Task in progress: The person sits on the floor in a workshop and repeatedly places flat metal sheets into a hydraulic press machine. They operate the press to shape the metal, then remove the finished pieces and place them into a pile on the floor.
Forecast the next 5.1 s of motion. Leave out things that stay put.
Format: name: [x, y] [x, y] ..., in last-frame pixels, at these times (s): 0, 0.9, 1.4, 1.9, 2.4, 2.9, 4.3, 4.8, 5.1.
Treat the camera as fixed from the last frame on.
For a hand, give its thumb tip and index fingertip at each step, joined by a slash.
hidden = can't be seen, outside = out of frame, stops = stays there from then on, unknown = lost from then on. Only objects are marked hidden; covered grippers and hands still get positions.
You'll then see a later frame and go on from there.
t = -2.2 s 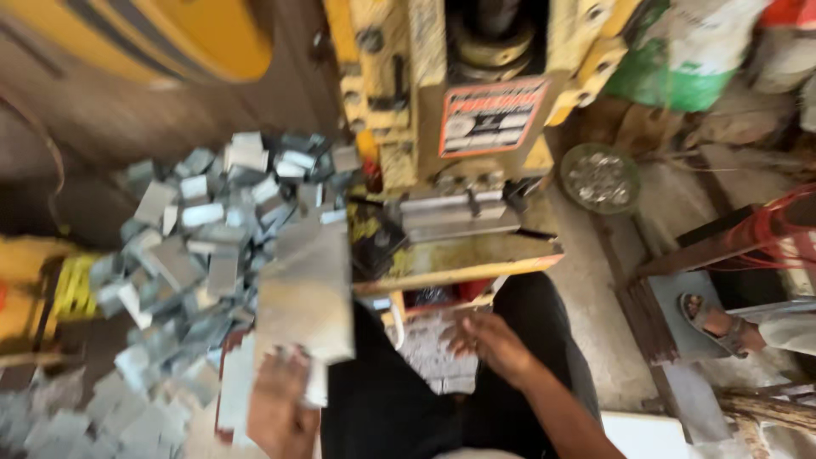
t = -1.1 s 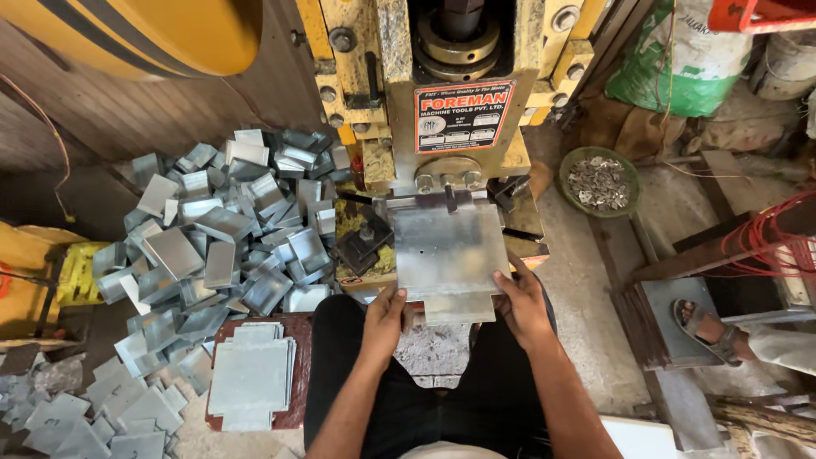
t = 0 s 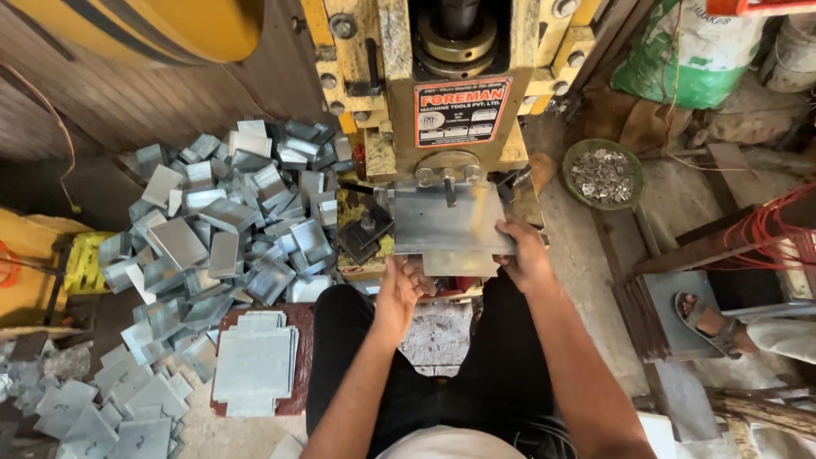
notched metal sheet: [453, 224] [445, 220] [452, 227] [460, 206] [477, 218] [446, 219] [462, 262] [444, 211] [445, 202]
left hand: [385, 257]/[416, 257] [396, 258]/[406, 256] [400, 261]/[412, 257] [375, 250]/[408, 246] [421, 260]/[434, 250] [410, 259]/[413, 246] [378, 238]/[418, 245] [412, 251]/[397, 227] [410, 241]/[395, 217]
right hand: [510, 220]/[502, 219] [502, 259]/[501, 238] [526, 249]/[504, 237] [538, 232]/[508, 228] [513, 232]/[501, 234] [467, 254]/[462, 258] [533, 242]/[518, 220] [474, 242]/[487, 207] [476, 231]/[488, 204]

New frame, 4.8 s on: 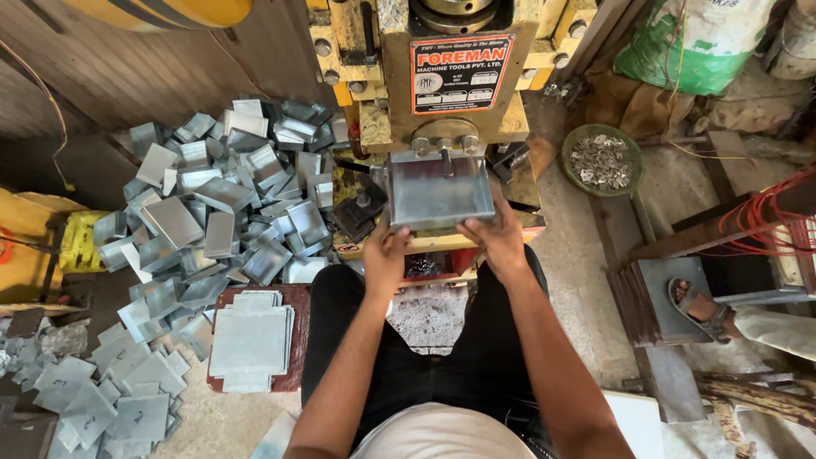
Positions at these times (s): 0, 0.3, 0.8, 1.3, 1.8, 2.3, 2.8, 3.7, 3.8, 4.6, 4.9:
notched metal sheet: [440, 191] [441, 183] [440, 182] [447, 178] [452, 225] [353, 284] hidden hidden hidden hidden hidden
notched metal sheet: [250, 340] [250, 340] [250, 340] [250, 340] [250, 340] [250, 340] [250, 340] [258, 335] [258, 337] [217, 261] [306, 233]
left hand: [407, 231]/[392, 207] [405, 222]/[390, 197] [407, 221]/[391, 198] [407, 215]/[386, 204] [391, 239]/[405, 245] [324, 298]/[324, 286] [255, 328]/[198, 343] [290, 373]/[248, 375] [285, 375]/[253, 373] [176, 308]/[175, 305] [223, 288]/[226, 287]
right hand: [469, 223]/[484, 188] [472, 213]/[484, 185] [472, 212]/[488, 190] [474, 210]/[497, 184] [512, 211]/[501, 210] [399, 302]/[395, 261] [408, 306]/[401, 295] [392, 321]/[387, 310] [394, 322]/[388, 311] [398, 330]/[387, 315] [412, 336]/[400, 321]

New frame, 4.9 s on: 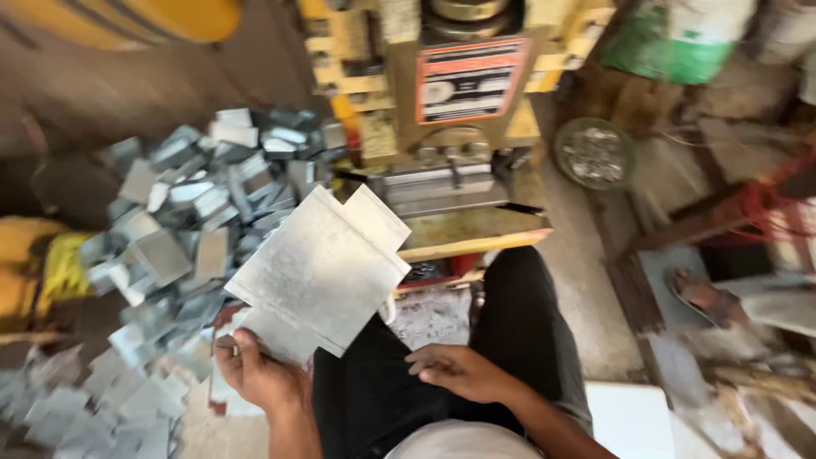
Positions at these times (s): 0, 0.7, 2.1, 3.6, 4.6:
notched metal sheet: [319, 272] [432, 263] [437, 261] [441, 250] [448, 245]
left hand: [236, 329]/[238, 328] [388, 311]/[387, 299] [380, 295]/[384, 291] [412, 293]/[419, 269] [396, 280]/[405, 276]
right hand: [425, 377]/[412, 361] [480, 293]/[477, 278] [494, 282]/[493, 256] [446, 370]/[423, 365] [505, 260]/[499, 246]

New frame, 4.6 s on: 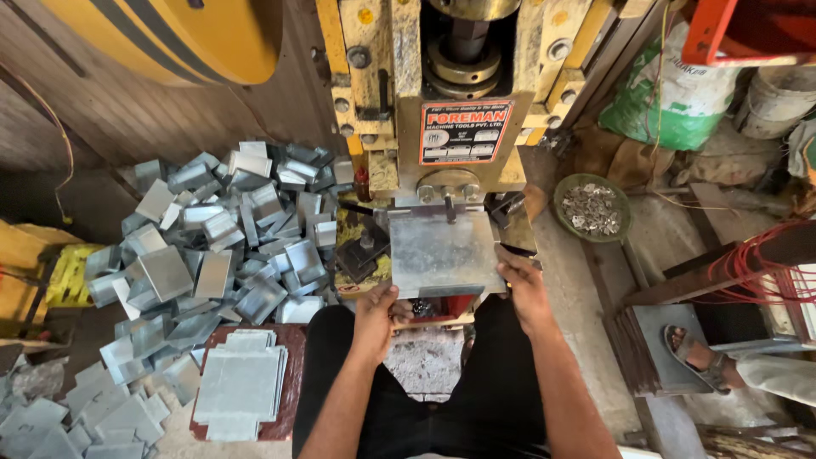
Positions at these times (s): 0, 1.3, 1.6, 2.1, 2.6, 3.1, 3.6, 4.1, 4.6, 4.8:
notched metal sheet: [444, 251] [457, 246] [442, 243] [445, 242] [446, 238] [446, 238] [449, 265] [449, 228] stops
left hand: [393, 286]/[402, 282] [405, 285]/[401, 268] [408, 288]/[404, 271] [407, 286]/[399, 266] [446, 321]/[446, 316] [445, 267]/[458, 294] [359, 265]/[402, 264] [415, 260]/[399, 235] [415, 254]/[387, 232] [414, 260]/[397, 235]
right hand: [500, 266]/[495, 253] [470, 282]/[474, 275] [455, 292]/[445, 285] [454, 283]/[445, 290] [461, 285]/[455, 280] [516, 276]/[485, 280] [502, 267]/[494, 252] [468, 258]/[492, 228] [470, 254]/[507, 224] [475, 251]/[487, 226]

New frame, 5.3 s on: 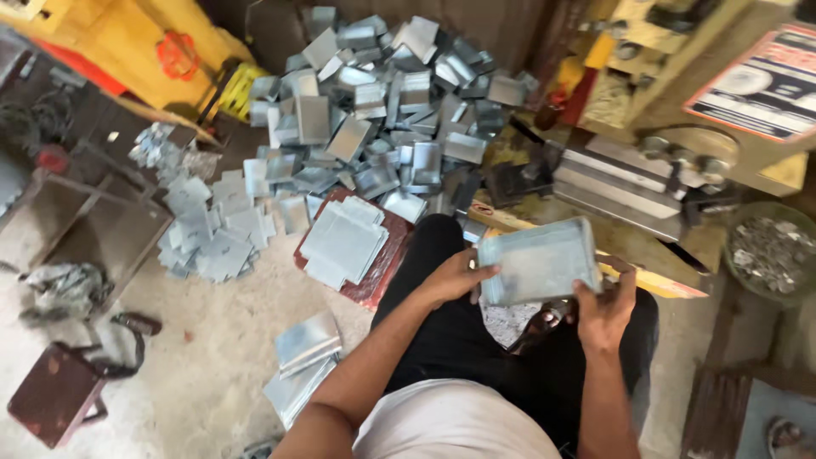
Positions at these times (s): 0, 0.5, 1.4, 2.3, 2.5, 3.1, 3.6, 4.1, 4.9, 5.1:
notched metal sheet: [538, 263] [357, 89] hidden hidden hidden hidden hidden hidden hidden hidden
notched metal sheet: [342, 242] [342, 242] [351, 247] [343, 232] [327, 220] [515, 222] [581, 234] [591, 227] [595, 220] [614, 202]
left hand: [490, 267]/[486, 268] [348, 199]/[326, 187] [367, 285]/[324, 265] [344, 267]/[338, 273] [309, 238]/[320, 244] [475, 279]/[473, 242] [537, 273]/[536, 250] [527, 224]/[534, 222] [521, 207]/[535, 221] [513, 206]/[537, 217]
right hand: [576, 281]/[605, 261] [488, 306]/[495, 271] [483, 303]/[486, 281] [503, 299]/[501, 282] [511, 295]/[507, 280] [558, 294]/[563, 273] [620, 291]/[623, 286] [632, 284]/[641, 275] [679, 278]/[649, 256] [693, 281]/[661, 253]

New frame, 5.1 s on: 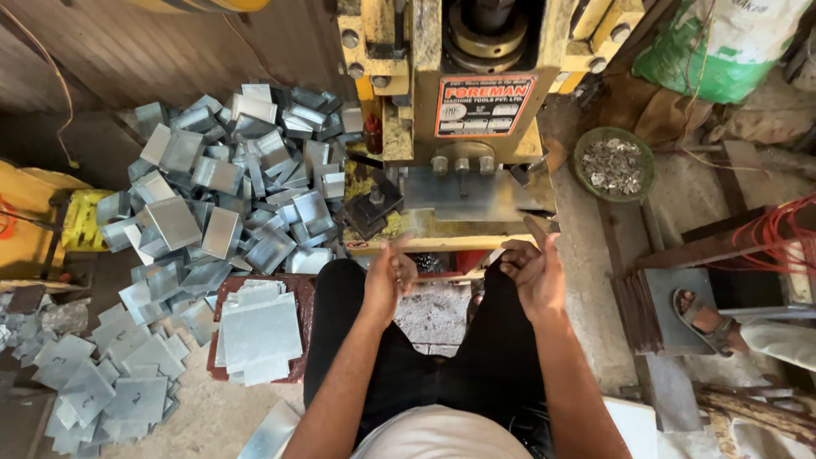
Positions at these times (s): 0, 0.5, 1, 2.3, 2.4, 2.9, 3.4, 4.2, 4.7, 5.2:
notched metal sheet: [464, 198] [492, 216] [456, 219] [464, 205] [459, 204] [455, 211] [456, 208] [482, 264] [454, 195] [461, 196]
left hand: [382, 243]/[411, 241] [404, 261]/[427, 237] [414, 246]/[423, 247] [381, 236]/[418, 225] [391, 236]/[422, 223] [412, 249]/[410, 233] [428, 260]/[433, 266] [426, 248]/[436, 245] [421, 238]/[401, 213] [421, 234]/[406, 212]
right hand: [553, 236]/[522, 222] [513, 252]/[507, 235] [536, 237]/[536, 222] [541, 204]/[515, 214] [515, 200]/[509, 208] [471, 259]/[466, 248] [471, 248]/[472, 245] [569, 235]/[519, 221] [482, 228]/[507, 186] [490, 231]/[510, 205]

